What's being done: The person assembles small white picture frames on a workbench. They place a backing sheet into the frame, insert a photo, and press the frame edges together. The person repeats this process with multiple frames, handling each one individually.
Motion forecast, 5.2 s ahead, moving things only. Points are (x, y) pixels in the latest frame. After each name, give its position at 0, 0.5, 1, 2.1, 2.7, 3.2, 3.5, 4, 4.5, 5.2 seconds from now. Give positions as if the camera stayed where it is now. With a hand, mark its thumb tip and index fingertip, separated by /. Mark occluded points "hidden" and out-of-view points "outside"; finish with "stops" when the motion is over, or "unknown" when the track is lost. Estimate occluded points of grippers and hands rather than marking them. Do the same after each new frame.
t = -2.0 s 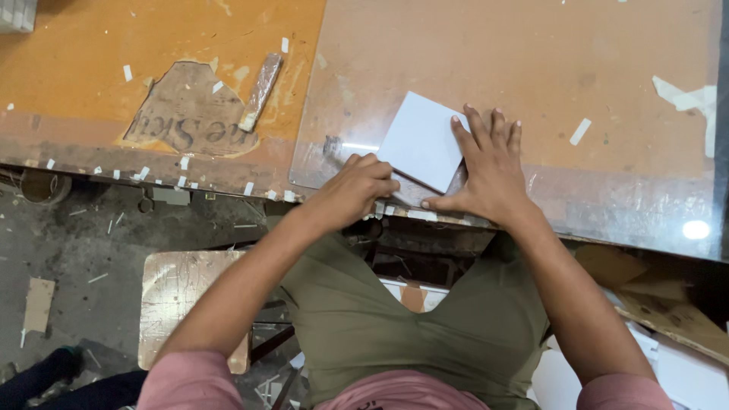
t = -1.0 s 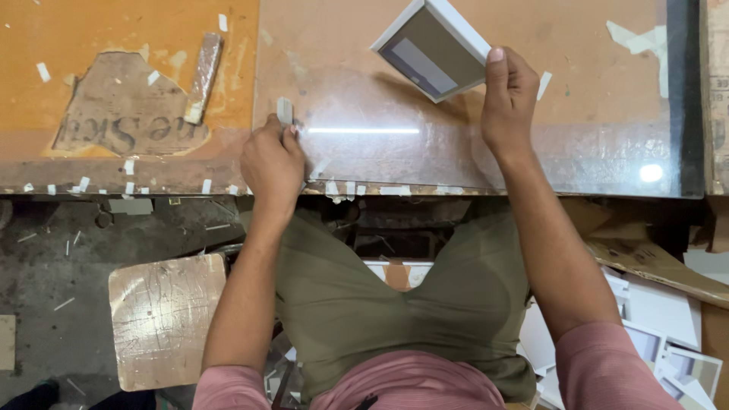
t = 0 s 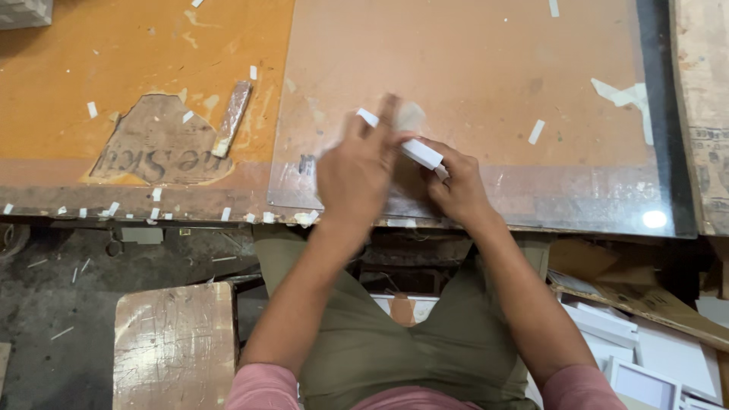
shallow white square frame: (404, 151) (393, 141) (404, 140) (391, 150) (390, 173) (401, 169) (401, 162) (404, 163) (409, 169) (412, 169)
flat grey-beige smoothing stick: (385, 137) (312, 100) (392, 150) (313, 135) (394, 172) (307, 140) (323, 142) (374, 130) (353, 156) (365, 171)
left hand: (405, 137)/(392, 100) (330, 72)/(320, 62) (426, 160)/(414, 126) (346, 129)/(339, 109) (416, 174)/(408, 132) (327, 129)/(316, 131) (338, 130)/(330, 132) (391, 128)/(400, 117) (384, 165)/(398, 136) (396, 173)/(395, 148)
right hand: (433, 169)/(421, 141) (413, 162)/(417, 142) (430, 207)/(423, 154) (405, 174)/(410, 152) (408, 199)/(399, 183) (409, 183)/(409, 164) (431, 162)/(464, 128) (427, 135)/(427, 128) (421, 146)/(427, 135) (415, 139)/(440, 124)

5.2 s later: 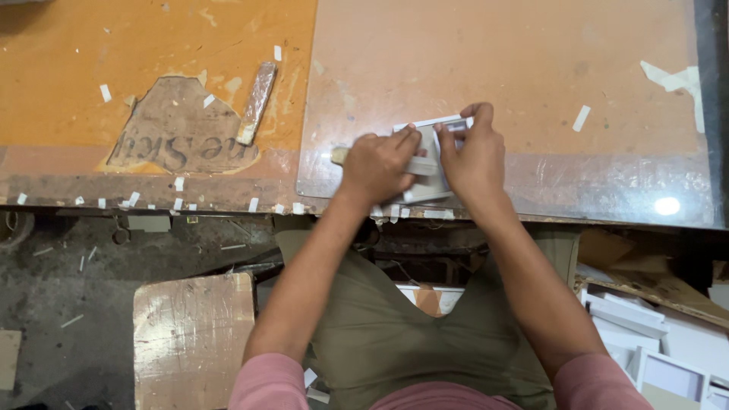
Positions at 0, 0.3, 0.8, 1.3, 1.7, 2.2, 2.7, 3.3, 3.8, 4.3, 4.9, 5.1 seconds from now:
shallow white square frame: (435, 158) (460, 137) (458, 138) (462, 133) (455, 135) (455, 137) (453, 139) (455, 139) (451, 142) stops
flat grey-beige smoothing stick: (385, 161) (431, 198) (429, 203) (428, 212) (372, 142) (378, 101) (378, 120) (375, 159) (380, 171) (379, 187) (383, 196) (378, 189)
left hand: (418, 162)/(417, 136) (451, 194)/(441, 154) (451, 205)/(444, 154) (469, 213)/(450, 164) (392, 122)/(393, 122) (409, 91)/(420, 84) (409, 110)/(416, 109) (400, 154)/(412, 144) (405, 165)/(418, 155) (403, 180)/(416, 167) stops
right hand: (438, 127)/(466, 111) (426, 118)/(460, 93) (427, 113)/(449, 99) (429, 89)/(445, 101) (424, 122)/(442, 101) (424, 124)/(444, 104) (424, 133)/(442, 107) (448, 121)/(447, 104) (445, 123)/(443, 107) (418, 136)/(439, 116) stops

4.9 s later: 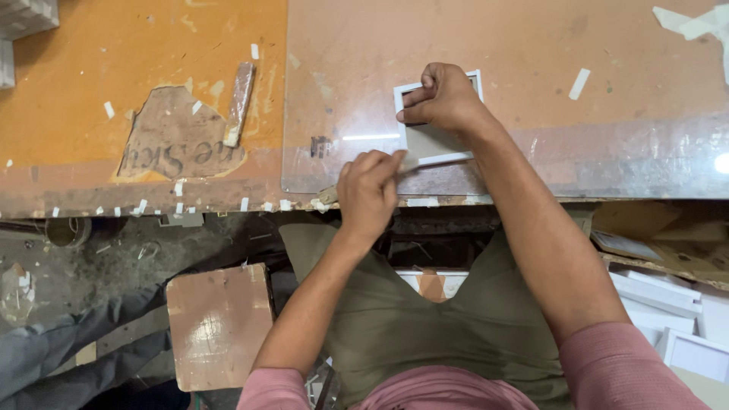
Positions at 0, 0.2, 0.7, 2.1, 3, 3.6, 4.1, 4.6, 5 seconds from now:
shallow white square frame: (441, 121) (442, 118) (439, 120) (443, 99) (440, 95) (436, 97) (438, 99) (431, 96) (441, 123)
flat grey-beige smoothing stick: (369, 180) (362, 173) (360, 141) (331, 117) (346, 128) (368, 156) (377, 165) (363, 156) (348, 190)
left hand: (391, 169)/(404, 150) (390, 164)/(400, 147) (383, 127)/(393, 112) (349, 87)/(345, 72) (370, 106)/(366, 86) (390, 138)/(389, 113) (405, 146)/(405, 120) (391, 140)/(392, 118) (368, 174)/(368, 155)
right hand: (407, 112)/(429, 88) (407, 110)/(426, 88) (424, 65)/(417, 79) (407, 136)/(416, 113) (412, 124)/(412, 115) (428, 126)/(407, 108) (425, 87)/(416, 106) (417, 70)/(410, 106) (414, 154)/(424, 151)

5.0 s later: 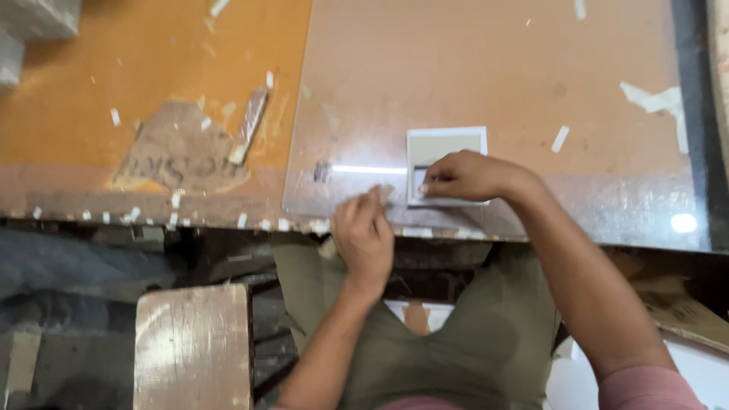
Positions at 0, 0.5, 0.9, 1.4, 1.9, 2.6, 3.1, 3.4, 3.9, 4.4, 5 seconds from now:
flat grey-beige smoothing stick: (359, 220) (362, 185) (364, 180) (368, 167) (378, 155) (379, 167) (381, 166) (377, 191) (361, 176) (363, 165) (355, 152)
left hand: (379, 206)/(381, 189) (388, 158)/(386, 144) (390, 157)/(384, 142) (390, 145)/(388, 133) (406, 137)/(409, 127) (409, 153)/(414, 138) (405, 154)/(411, 138) (405, 172)/(405, 158) (414, 177)/(397, 146) (411, 159)/(397, 152) (372, 131)/(370, 107)
right hand: (422, 192)/(429, 190) (410, 204)/(431, 194) (418, 194)/(427, 194) (417, 185)/(429, 191) (417, 174)/(428, 182) (429, 195)/(429, 186) (420, 196)/(426, 184) (421, 201)/(426, 187) (411, 191)/(424, 192) (426, 191)/(428, 189) (406, 205)/(407, 165)

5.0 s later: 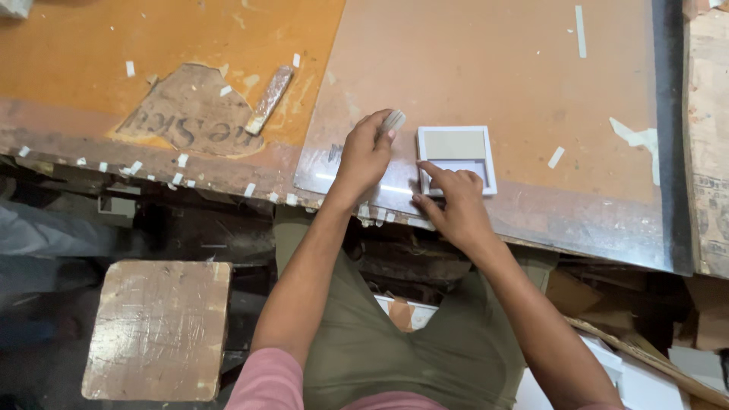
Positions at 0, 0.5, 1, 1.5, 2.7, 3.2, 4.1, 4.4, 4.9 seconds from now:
shallow white square frame: (456, 161) (437, 156) (462, 166) (430, 177) (433, 175) (435, 169) outside (626, 403) hidden
flat grey-beige smoothing stick: (372, 145) (403, 164) (402, 147) (433, 201) (394, 197) (428, 154) (353, 194) (361, 196) (385, 90)
left hand: (392, 127)/(393, 105) (422, 155)/(434, 149) (430, 138)/(431, 117) (454, 196)/(462, 183) (425, 199)/(437, 185) (456, 161)/(473, 155) (357, 194)/(373, 180) (362, 195)/(378, 179) (413, 65)/(411, 47)
right hand: (416, 201)/(422, 163) (448, 186)/(449, 159) (488, 209)/(482, 160) (443, 210)/(443, 198) (423, 217)/(491, 167) (426, 220)/(497, 159) outside (643, 398)/outside (503, 97)/(569, 65)

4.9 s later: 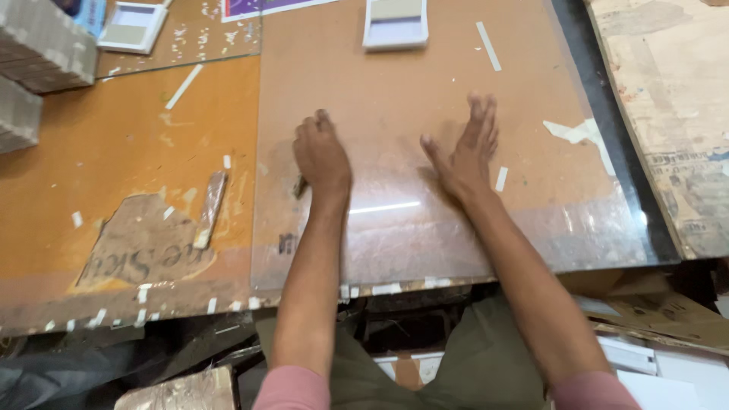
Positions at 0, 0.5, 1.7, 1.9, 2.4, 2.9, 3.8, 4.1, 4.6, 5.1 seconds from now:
shallow white square frame: (395, 20) (383, 83) (392, 229) (404, 228) (377, 218) (346, 240) (338, 246) (328, 255) (316, 256) (311, 251)
flat grey-beige smoothing stick: (312, 156) (305, 152) (368, 248) (373, 232) (360, 219) (347, 285) (314, 277) (307, 289) (260, 241) (289, 266)
left hand: (331, 124)/(324, 109) (321, 128)/(316, 129) (377, 243)/(389, 232) (389, 236)/(405, 209) (373, 213)/(371, 189) (361, 281)/(363, 255) (332, 271)/(335, 251) (336, 283)/(331, 254) (282, 219)/(290, 199) (314, 255)/(309, 242)
right hand: (425, 133)/(476, 88) (367, 120)/(378, 111) (396, 273)/(383, 203) (419, 272)/(398, 190) (393, 265)/(392, 235) (383, 268)/(366, 247) (360, 296)/(350, 275) (355, 289)/(344, 270) (351, 277)/(340, 266) (337, 307)/(335, 283)

